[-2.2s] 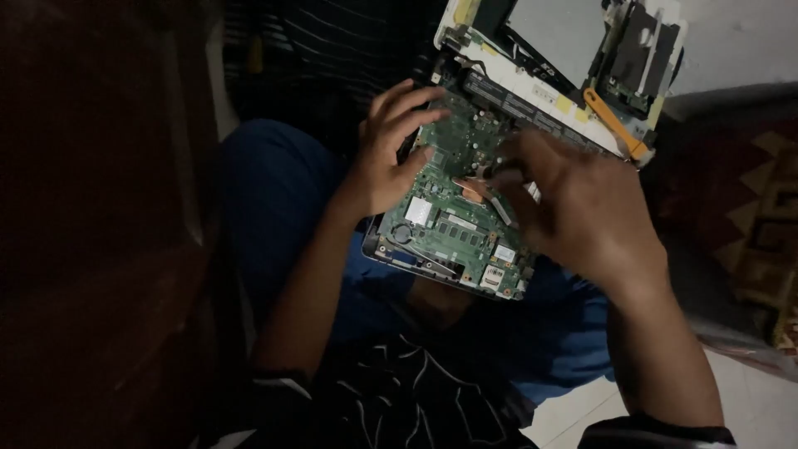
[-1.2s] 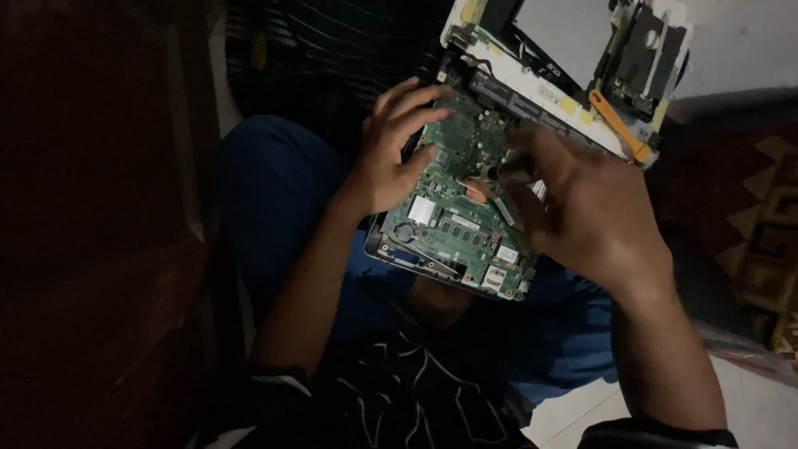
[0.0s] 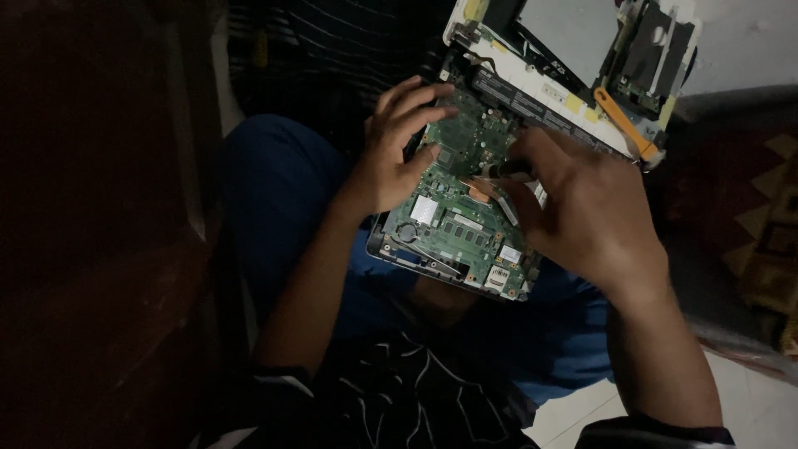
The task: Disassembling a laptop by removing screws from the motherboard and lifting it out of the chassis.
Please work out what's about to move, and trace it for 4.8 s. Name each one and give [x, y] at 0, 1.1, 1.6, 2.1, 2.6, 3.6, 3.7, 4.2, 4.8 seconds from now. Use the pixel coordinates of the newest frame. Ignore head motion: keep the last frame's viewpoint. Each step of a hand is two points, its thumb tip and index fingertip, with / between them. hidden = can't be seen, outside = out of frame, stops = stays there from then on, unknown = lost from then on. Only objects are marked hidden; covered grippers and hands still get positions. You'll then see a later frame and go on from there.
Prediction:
black and white screwdriver: [514, 167] [516, 173] [518, 172] [516, 171] [516, 174] [661, 213] [656, 219] [627, 225] [644, 249]
left hand: [437, 151]/[454, 114] [438, 149]/[454, 114] [437, 150]/[454, 112] [435, 151]/[453, 112] [435, 149]/[453, 116] [475, 174]/[469, 107] [477, 170]/[471, 104] [479, 170]/[472, 104] [594, 237]/[603, 216]
right hand: [504, 176]/[515, 163] [518, 191]/[516, 176] [501, 177]/[520, 168] [497, 177]/[520, 169] [501, 180]/[517, 176] [663, 216]/[682, 216] [655, 221]/[678, 219] [624, 228]/[648, 227] [649, 253]/[663, 243]

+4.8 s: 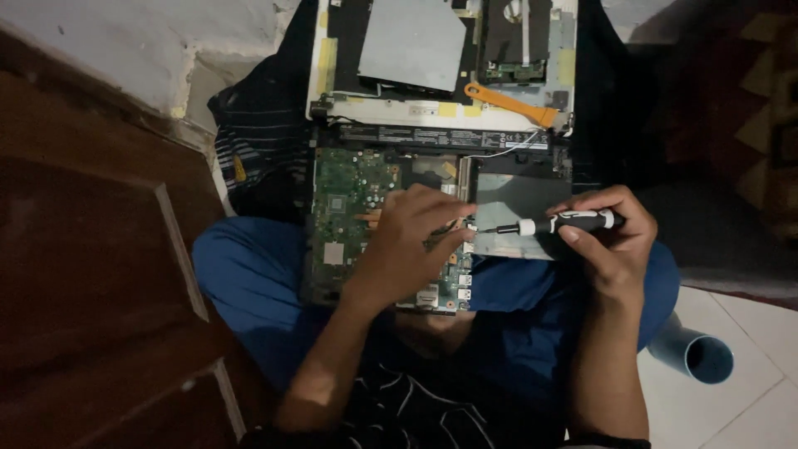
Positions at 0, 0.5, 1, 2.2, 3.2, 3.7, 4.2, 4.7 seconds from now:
left hand: [471, 234]/[476, 210] [480, 239]/[483, 233] [478, 241]/[479, 230] [481, 229]/[483, 221] [475, 214]/[477, 201] [475, 209]/[475, 194] [485, 214]/[485, 201] [476, 220]/[478, 202]

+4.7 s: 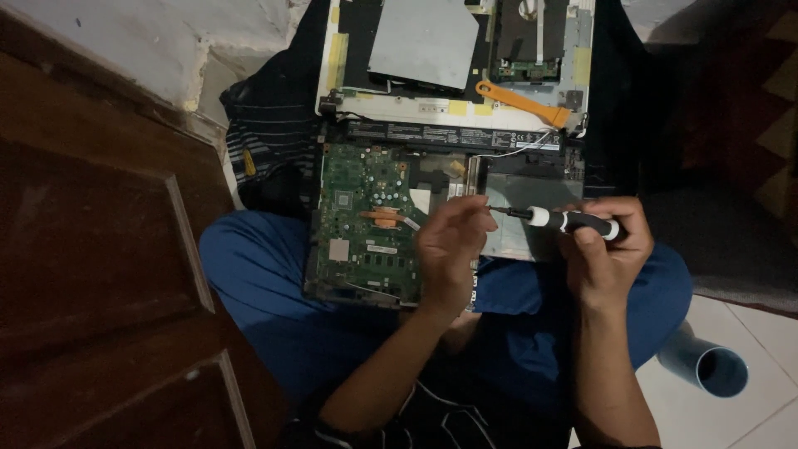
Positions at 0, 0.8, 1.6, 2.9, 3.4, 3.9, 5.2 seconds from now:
black and white screwdriver: [562, 221] [553, 223] [558, 220] [411, 230] [395, 232] [382, 229] [384, 232]
left hand: [483, 219]/[486, 201] [480, 216]/[486, 207] [457, 223]/[459, 201] [396, 226]/[370, 148] [395, 223]/[369, 150] [376, 215]/[354, 145] [353, 208]/[342, 151]
right hand: [580, 221]/[589, 207] [564, 223]/[574, 212] [577, 224]/[580, 211] [417, 251]/[421, 233] [406, 258]/[395, 240] [382, 244]/[378, 218] [392, 247]/[377, 218]

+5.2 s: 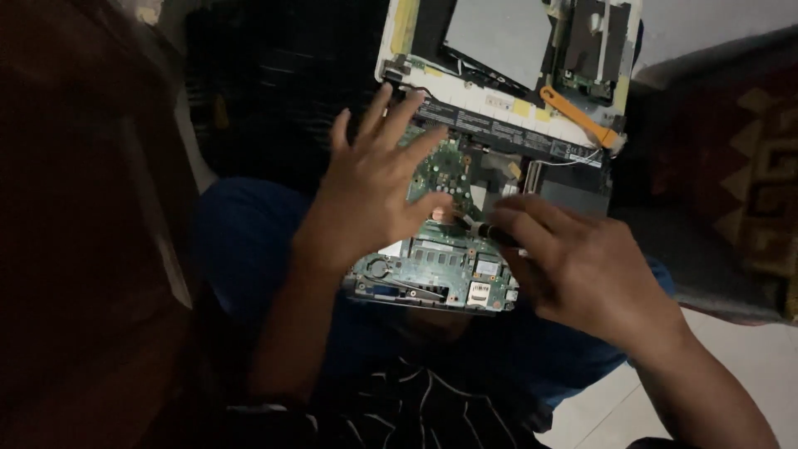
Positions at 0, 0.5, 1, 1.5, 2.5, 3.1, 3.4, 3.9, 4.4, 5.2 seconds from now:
left hand: [449, 200]/[442, 131] [456, 214]/[452, 132] [452, 215]/[449, 133] stops
right hand: [501, 250]/[492, 217] [489, 254]/[494, 214] [495, 258]/[487, 220] [497, 258]/[475, 221] [488, 254]/[492, 212] [508, 260]/[498, 221] [496, 262]/[504, 232] [492, 258]/[494, 223] [494, 260]/[483, 221] [500, 259]/[484, 223]

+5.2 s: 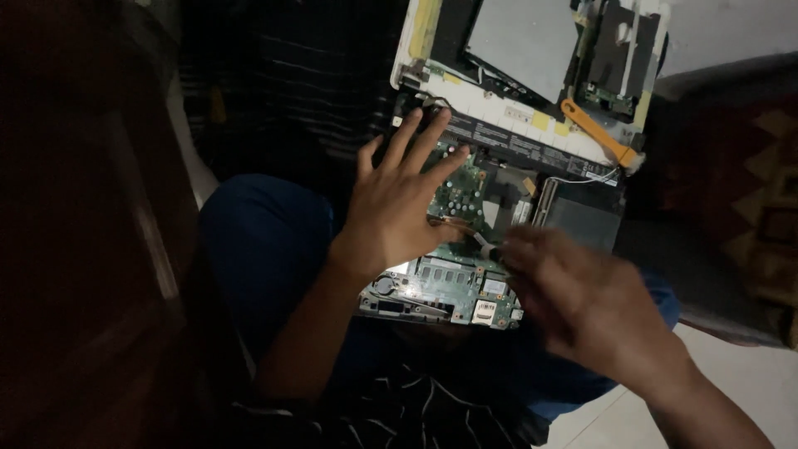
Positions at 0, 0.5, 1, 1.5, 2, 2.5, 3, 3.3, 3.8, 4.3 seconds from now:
black and white screwdriver: [501, 256] [505, 258] [497, 257] [504, 259] [534, 269] [635, 292] [739, 227] [714, 228] [659, 235] [583, 282]
left hand: [459, 234]/[468, 148] [463, 229]/[467, 150] [454, 230]/[467, 149] [458, 230]/[467, 147] [456, 225]/[469, 148] [471, 240]/[471, 150] [479, 237]/[475, 165] [476, 240]/[471, 222] [470, 239]/[467, 225] [474, 227]/[460, 219]
right hand: [516, 290]/[502, 254] [496, 280]/[507, 246] [506, 283]/[504, 264] [503, 284]/[504, 267] [515, 265]/[523, 270] [562, 279]/[578, 252] [737, 220]/[730, 226] [697, 215]/[711, 218] [630, 223]/[654, 213] [537, 271]/[557, 256]

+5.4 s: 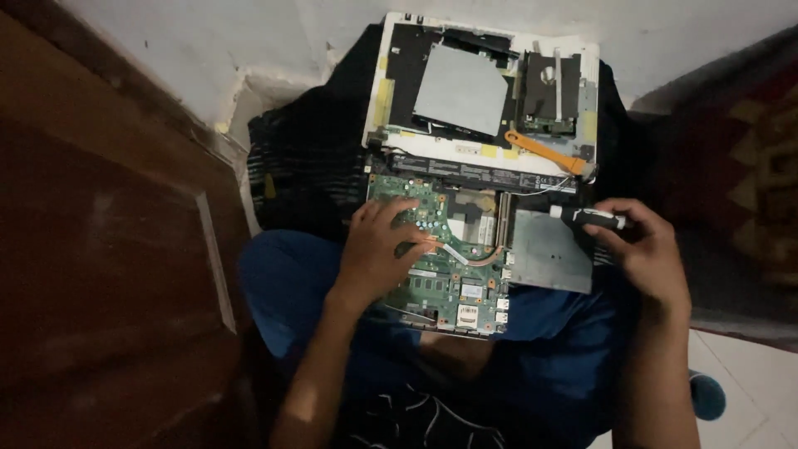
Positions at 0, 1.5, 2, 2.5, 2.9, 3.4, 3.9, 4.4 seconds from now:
black and white screwdriver: [580, 216] [528, 170] stops
green laptop motherboard: [431, 257] [431, 257] [428, 260] [443, 258] [470, 208] [455, 273] [443, 289] [423, 293]
left hand: [427, 243]/[425, 244] [381, 300]/[359, 262] [370, 281]/[360, 261] [367, 283]/[361, 252] [361, 257]/[337, 191] [374, 279]/[383, 265] [366, 296]/[375, 289] [334, 294]/[346, 282]
right hand: [590, 232]/[594, 211] [548, 244]/[544, 217] [497, 320]/[510, 292] [539, 323]/[540, 296] [607, 235]/[615, 232] [552, 252]/[558, 266] [502, 315]/[501, 306] [514, 313]/[500, 294]

